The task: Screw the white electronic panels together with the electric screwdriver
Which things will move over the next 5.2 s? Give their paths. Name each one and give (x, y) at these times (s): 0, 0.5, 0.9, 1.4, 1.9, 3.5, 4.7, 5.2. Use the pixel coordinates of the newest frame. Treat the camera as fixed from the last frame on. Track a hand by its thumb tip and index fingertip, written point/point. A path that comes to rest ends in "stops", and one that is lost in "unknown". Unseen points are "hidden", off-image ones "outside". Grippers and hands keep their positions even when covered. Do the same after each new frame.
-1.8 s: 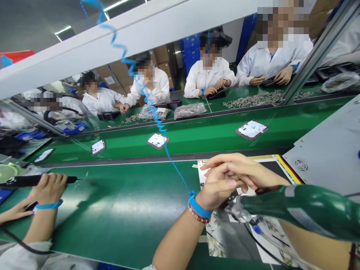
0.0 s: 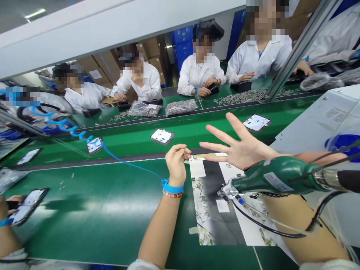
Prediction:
green electric screwdriver: (277, 177) (277, 177) (274, 172) (312, 109) (294, 116) (273, 137) (255, 124) (258, 129)
white panel with black frame: (162, 137) (162, 137) (169, 134) (199, 153) (230, 183) (225, 185) (221, 181) (221, 181)
left hand: (184, 149)/(186, 147) (155, 138)/(153, 137) (160, 135)/(157, 136) (169, 138)/(171, 139) (209, 167)/(207, 160) (216, 174)/(216, 175) unknown
right hand: (266, 158)/(227, 112) (261, 143)/(234, 116) (288, 201)/(232, 171) (321, 135)/(272, 114) (358, 126)/(262, 123) (283, 129)/(248, 135) (277, 131)/(241, 132) unknown

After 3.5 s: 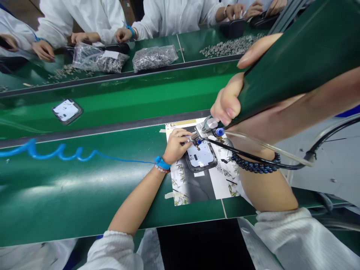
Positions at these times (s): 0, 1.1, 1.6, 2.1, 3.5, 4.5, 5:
green electric screwdriver: (298, 64) (258, 52) (262, 58) (268, 66) hidden (238, 70) (248, 58)
white panel with black frame: (201, 154) (196, 152) (196, 152) (202, 153) (194, 146) stops

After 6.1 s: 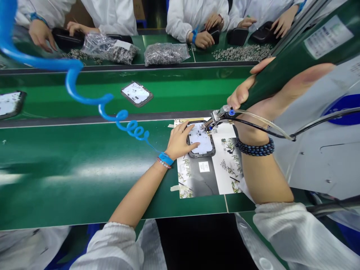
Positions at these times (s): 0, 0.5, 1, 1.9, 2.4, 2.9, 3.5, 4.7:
green electric screwdriver: (304, 56) (309, 56) (313, 56) (304, 66) (306, 77) (290, 74) (284, 78) hidden
left hand: (199, 144)/(194, 126) (195, 147)/(195, 128) (198, 145)/(195, 131) (197, 144)/(194, 131) (199, 145)/(194, 134) (199, 145)/(195, 133) (199, 145)/(195, 133) (200, 147)/(194, 130)

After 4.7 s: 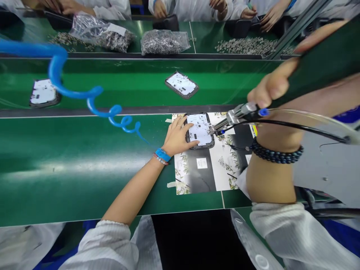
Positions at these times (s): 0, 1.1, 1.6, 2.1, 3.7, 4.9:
green electric screwdriver: hidden (307, 45) (301, 57) (294, 69) (302, 71) hidden
left hand: (198, 143)/(193, 125) (199, 142)/(193, 126) (199, 143)/(194, 126) (199, 143)/(194, 126) (198, 143)/(193, 124) (194, 133)/(190, 119)

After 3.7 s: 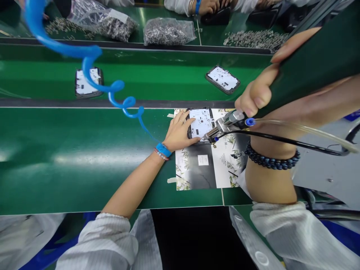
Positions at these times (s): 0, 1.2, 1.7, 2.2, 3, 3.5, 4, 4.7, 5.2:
green electric screwdriver: (321, 60) hidden hidden hidden hidden hidden hidden hidden outside
white panel with black frame: (201, 125) (203, 125) (214, 124) (231, 62) (261, 68) stops
white panel with black frame: (89, 83) (89, 83) (89, 83) (89, 83) (89, 83) (89, 83) (148, 66) (231, 94) (230, 133)
left hand: (199, 139)/(195, 120) (195, 129)/(192, 115) (189, 112)/(186, 108) (165, 87)/(163, 95) (165, 111)/(165, 112) (164, 111)/(165, 112) (156, 96)/(147, 91) (179, 124)/(177, 102) (189, 152)/(198, 135)

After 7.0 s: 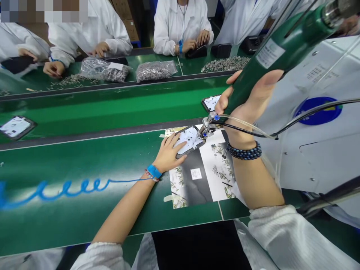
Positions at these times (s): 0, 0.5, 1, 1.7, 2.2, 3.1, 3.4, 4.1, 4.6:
green electric screwdriver: (267, 59) (261, 59) (301, 88) (246, 71) (288, 86) (247, 73) (267, 73) (252, 70) (248, 74)
white panel with black frame: (194, 144) (190, 141) (190, 150) (190, 150) (186, 146) (185, 146) (188, 146) (189, 150) (190, 149)
right hand: (275, 66)/(227, 86) (256, 73)/(220, 94) unknown

